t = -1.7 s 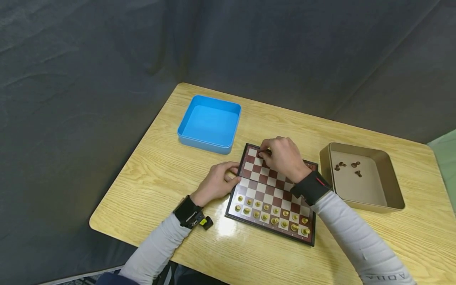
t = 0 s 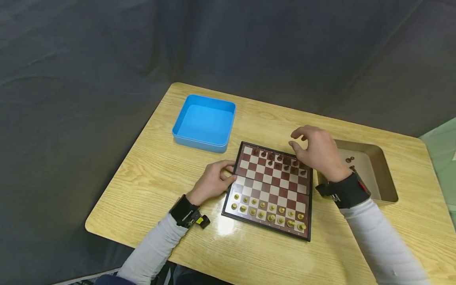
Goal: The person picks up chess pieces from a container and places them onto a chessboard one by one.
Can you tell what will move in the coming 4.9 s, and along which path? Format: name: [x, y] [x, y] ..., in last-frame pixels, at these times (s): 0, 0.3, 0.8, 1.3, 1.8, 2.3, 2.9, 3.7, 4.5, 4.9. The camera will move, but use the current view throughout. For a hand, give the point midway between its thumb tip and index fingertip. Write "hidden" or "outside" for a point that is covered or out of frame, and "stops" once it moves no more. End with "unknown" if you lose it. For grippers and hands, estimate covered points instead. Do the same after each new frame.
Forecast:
dark brown chess rook: [350, 159] [350, 159] [350, 159] [350, 159] [350, 159] [350, 159] [350, 161] [350, 161] [348, 152] [337, 148]
right hand: [297, 141] [312, 141] [333, 144] [350, 148] [358, 154] [359, 160] [358, 161] [361, 159] [358, 151] [348, 146]

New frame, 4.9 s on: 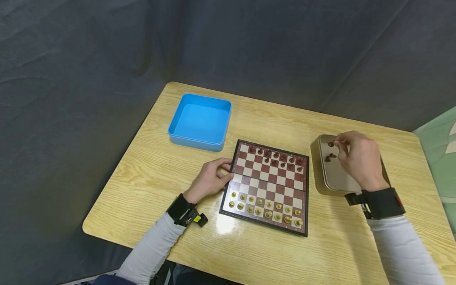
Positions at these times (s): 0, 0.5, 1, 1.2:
dark brown chess rook: [331, 144] [309, 143] [290, 139] [284, 138]
right hand: [342, 142] [321, 140] [300, 138] [294, 137]

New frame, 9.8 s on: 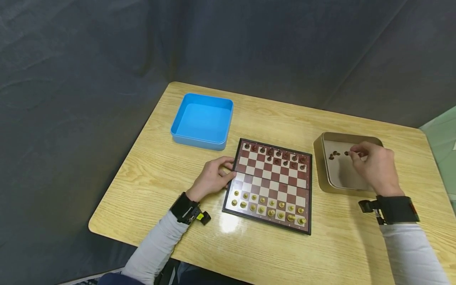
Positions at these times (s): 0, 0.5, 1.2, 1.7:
dark brown chess pawn: [347, 154] [340, 150] [313, 146] [288, 144]
right hand: [357, 153] [349, 149] [322, 146] [298, 143]

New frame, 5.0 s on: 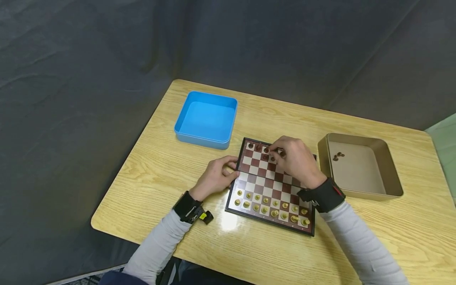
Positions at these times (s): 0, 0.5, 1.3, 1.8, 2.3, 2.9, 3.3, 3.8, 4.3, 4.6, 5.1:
right hand: [276, 152] [292, 143] [332, 133] [344, 144] [343, 154] [341, 160] [342, 162] [343, 164] [344, 164] [346, 162] [350, 158]

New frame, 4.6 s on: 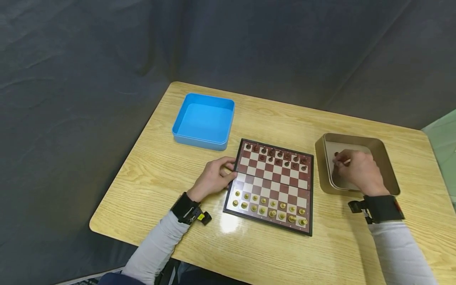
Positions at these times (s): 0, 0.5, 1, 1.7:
dark brown chess pawn: [335, 161] [339, 158] [335, 153] [305, 145]
right hand: [343, 162] [346, 157] [343, 152] [315, 143]

